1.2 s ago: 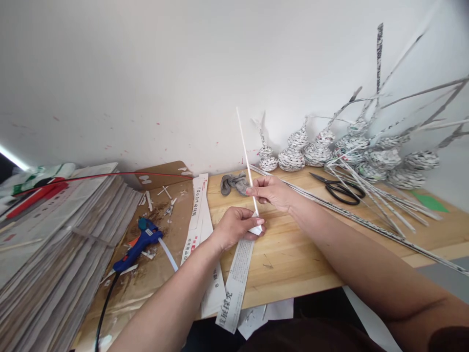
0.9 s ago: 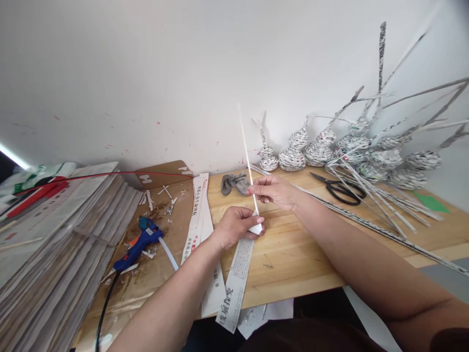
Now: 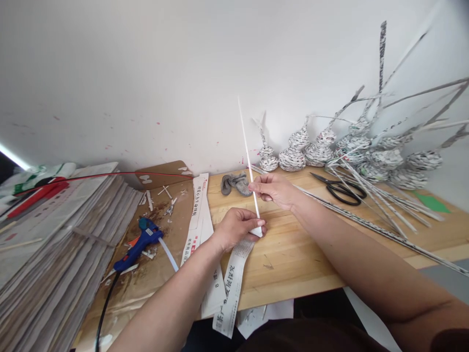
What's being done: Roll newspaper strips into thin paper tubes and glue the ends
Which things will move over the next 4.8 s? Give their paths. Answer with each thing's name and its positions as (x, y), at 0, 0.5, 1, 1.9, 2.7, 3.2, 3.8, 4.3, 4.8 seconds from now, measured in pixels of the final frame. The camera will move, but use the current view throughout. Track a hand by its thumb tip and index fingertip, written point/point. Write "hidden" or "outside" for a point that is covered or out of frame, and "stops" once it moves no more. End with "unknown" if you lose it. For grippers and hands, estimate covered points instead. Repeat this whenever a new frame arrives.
newspaper strip rolled into a thin tube: (253, 188) (254, 187) (256, 186) (253, 182) (248, 179) (248, 179) (245, 171) (244, 171) (252, 176)
left hand: (267, 220)/(266, 227) (268, 222)/(267, 228) (269, 222)/(267, 227) (269, 223)/(268, 227) (270, 223)/(269, 229) (268, 222)/(269, 227) (268, 224)/(271, 226) (268, 224)/(268, 227) (272, 228)/(272, 235)
right hand: (250, 185)/(253, 190) (252, 181)/(250, 186) (252, 184)/(252, 189) (252, 186)/(251, 189) (250, 191)/(243, 193) (246, 194)/(253, 196) (242, 191)/(241, 185) unknown

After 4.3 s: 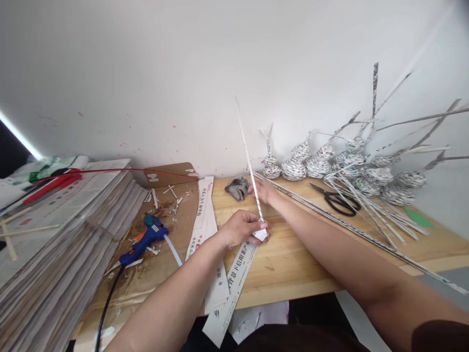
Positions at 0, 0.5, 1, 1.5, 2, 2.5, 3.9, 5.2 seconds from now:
newspaper strip rolled into a thin tube: (252, 176) (259, 181) (257, 178) (257, 176) (260, 173) (259, 169) (270, 155) (279, 149)
left hand: (272, 226)/(271, 230) (276, 230)/(274, 238) (275, 228)/(276, 235) (278, 232)/(278, 239) (278, 231)/(279, 235) (277, 231)/(279, 235) (276, 230)/(276, 234) (275, 231)/(275, 229)

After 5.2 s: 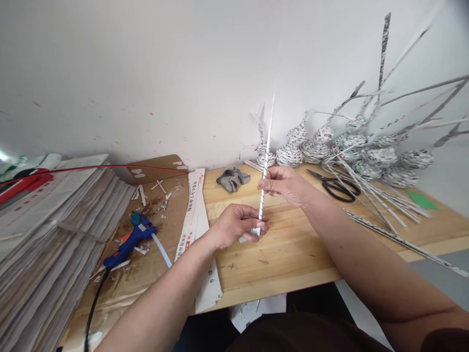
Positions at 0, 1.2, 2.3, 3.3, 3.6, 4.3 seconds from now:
newspaper strip rolled into a thin tube: (270, 132) (264, 124) (325, 140) (337, 138) (320, 161) (304, 211)
left hand: (267, 224)/(268, 222) (265, 235)/(270, 222) (232, 196)/(232, 196) (229, 186)/(223, 188) (214, 178)/(212, 175) (206, 174)/(208, 177)
right hand: (260, 185)/(262, 188) (262, 183)/(259, 189) (278, 169)/(272, 166) (270, 170)/(266, 168) (257, 174)/(253, 173) (265, 218)/(259, 204)

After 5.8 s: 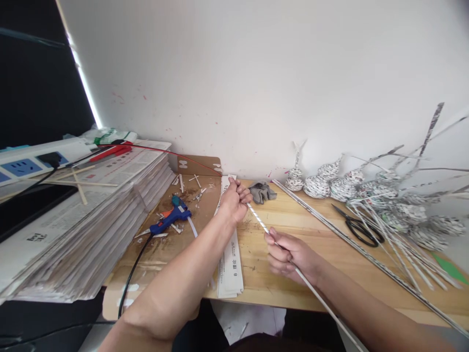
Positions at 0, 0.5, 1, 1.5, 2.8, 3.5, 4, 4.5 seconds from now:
newspaper strip rolled into a thin tube: (297, 270) (298, 271) (300, 269) (298, 273) (295, 270) (291, 269) (290, 263) (287, 263)
right hand: (271, 230)/(268, 246) (277, 236)/(271, 253) (279, 245)/(278, 253) (278, 242)/(273, 257) (274, 238)/(273, 250) (267, 232)/(265, 245) (264, 224)/(264, 239) (260, 222)/(257, 235)

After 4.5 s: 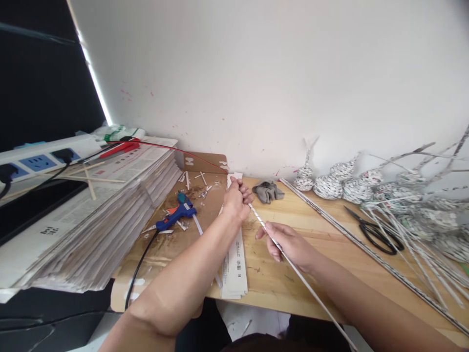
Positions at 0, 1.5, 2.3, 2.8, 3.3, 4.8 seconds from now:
right hand: (266, 223)/(262, 236) (259, 221)/(261, 232) (261, 219)/(262, 232) (260, 216)/(261, 230) (257, 216)/(257, 229) (253, 212)/(256, 226)

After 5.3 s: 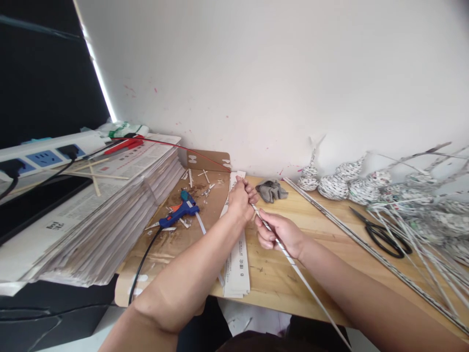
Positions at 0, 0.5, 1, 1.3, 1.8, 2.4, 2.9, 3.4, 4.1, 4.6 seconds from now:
newspaper strip rolled into a thin tube: (297, 269) (294, 270) (293, 268) (295, 264) (298, 263) (304, 264) (300, 264) (304, 265) (307, 265) (310, 266)
left hand: (240, 174)/(246, 183) (241, 174)/(249, 183) (244, 174)/(251, 183) (245, 174)/(253, 184) (251, 176)/(258, 185) (252, 174)/(258, 184) (252, 173)/(258, 183) (250, 173)/(256, 183) (255, 175)/(261, 183) (254, 175)/(261, 183)
right hand: (259, 209)/(261, 224) (259, 208)/(259, 223) (260, 205)/(261, 219) (261, 202)/(260, 218) (264, 204)/(264, 216) (263, 205)/(265, 216) (266, 204)/(271, 215) (265, 205)/(264, 215) (268, 202)/(268, 213) (269, 201)/(272, 214)

